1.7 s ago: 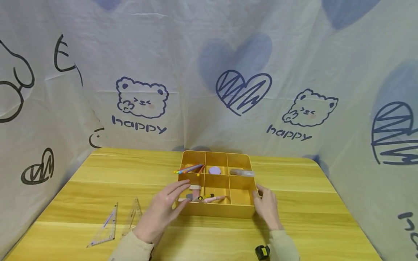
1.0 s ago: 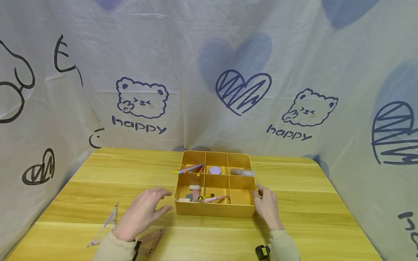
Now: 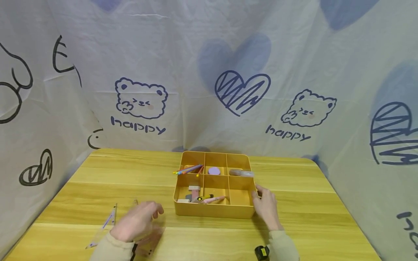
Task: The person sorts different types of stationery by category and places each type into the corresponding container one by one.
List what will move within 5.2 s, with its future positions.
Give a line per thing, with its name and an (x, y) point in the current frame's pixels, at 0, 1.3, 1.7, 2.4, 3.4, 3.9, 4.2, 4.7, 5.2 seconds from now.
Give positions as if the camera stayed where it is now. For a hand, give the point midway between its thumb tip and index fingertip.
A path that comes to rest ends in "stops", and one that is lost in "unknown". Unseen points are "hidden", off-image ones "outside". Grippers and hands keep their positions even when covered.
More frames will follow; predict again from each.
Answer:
pink transparent set square: (150, 244) (157, 240) (166, 239) (177, 235) (193, 228) (210, 219) (219, 205) (235, 192) (242, 189)
left hand: (163, 219) (156, 239) (164, 237) (179, 227) (199, 221) (213, 214) (222, 203) (239, 190) (247, 188)

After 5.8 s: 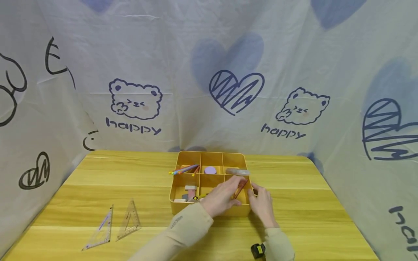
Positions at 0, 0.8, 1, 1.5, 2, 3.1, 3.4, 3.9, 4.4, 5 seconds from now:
pink transparent set square: (240, 188) (236, 196) stops
brown transparent set square: (131, 220) (131, 220) (131, 220) (132, 219) (133, 217) (147, 194) (147, 192) (148, 192) (150, 193) (150, 195)
left hand: (242, 189) (220, 188) (198, 184) (159, 195) (140, 213) (157, 202) (158, 203) (157, 202) (154, 200) (154, 196)

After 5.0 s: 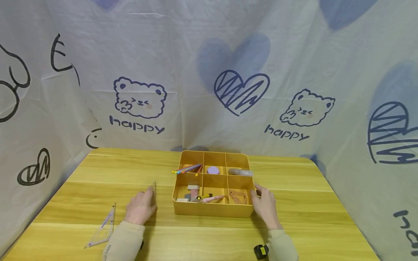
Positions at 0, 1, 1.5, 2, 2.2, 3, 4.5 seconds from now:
brown transparent set square: (153, 194) (152, 183) (159, 167) (198, 172) (213, 172) (248, 187) (247, 197)
left hand: (156, 195) (154, 177) (163, 166) (202, 167) (213, 168) (243, 181) (207, 173)

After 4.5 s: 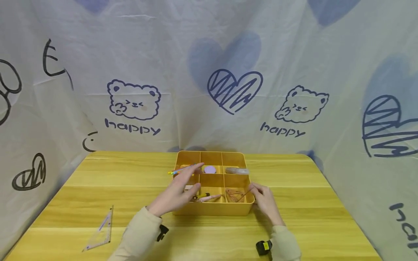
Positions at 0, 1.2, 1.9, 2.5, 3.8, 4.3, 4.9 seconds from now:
clear set square with purple edge: (102, 232) hidden hidden (134, 206) (145, 206) (148, 205) (149, 206)
left hand: (201, 172) (128, 208) (134, 208) (135, 208) (147, 206) stops

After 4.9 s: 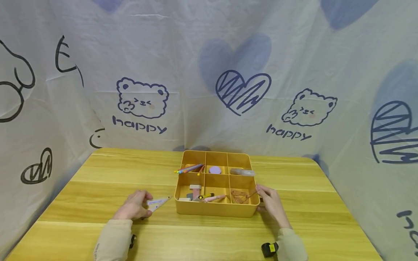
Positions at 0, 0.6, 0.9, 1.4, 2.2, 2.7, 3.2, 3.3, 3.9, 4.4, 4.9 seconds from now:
clear set square with purple edge: (156, 204) (157, 202) (156, 202) (160, 195) (156, 185) (157, 179) (161, 174) (164, 173) (182, 173) (203, 175) (225, 172)
left hand: (154, 203) (158, 201) (159, 202) (160, 195) (157, 184) (159, 178) (166, 172) (168, 172) (188, 171) (208, 174) (226, 172)

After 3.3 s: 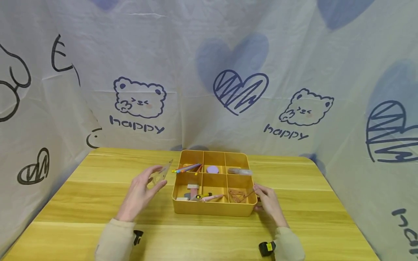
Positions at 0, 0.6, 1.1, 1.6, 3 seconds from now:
clear set square with purple edge: (162, 173) (179, 172) (201, 174) (223, 171) hidden
left hand: (166, 172) (186, 171) (206, 174) (224, 171) unknown

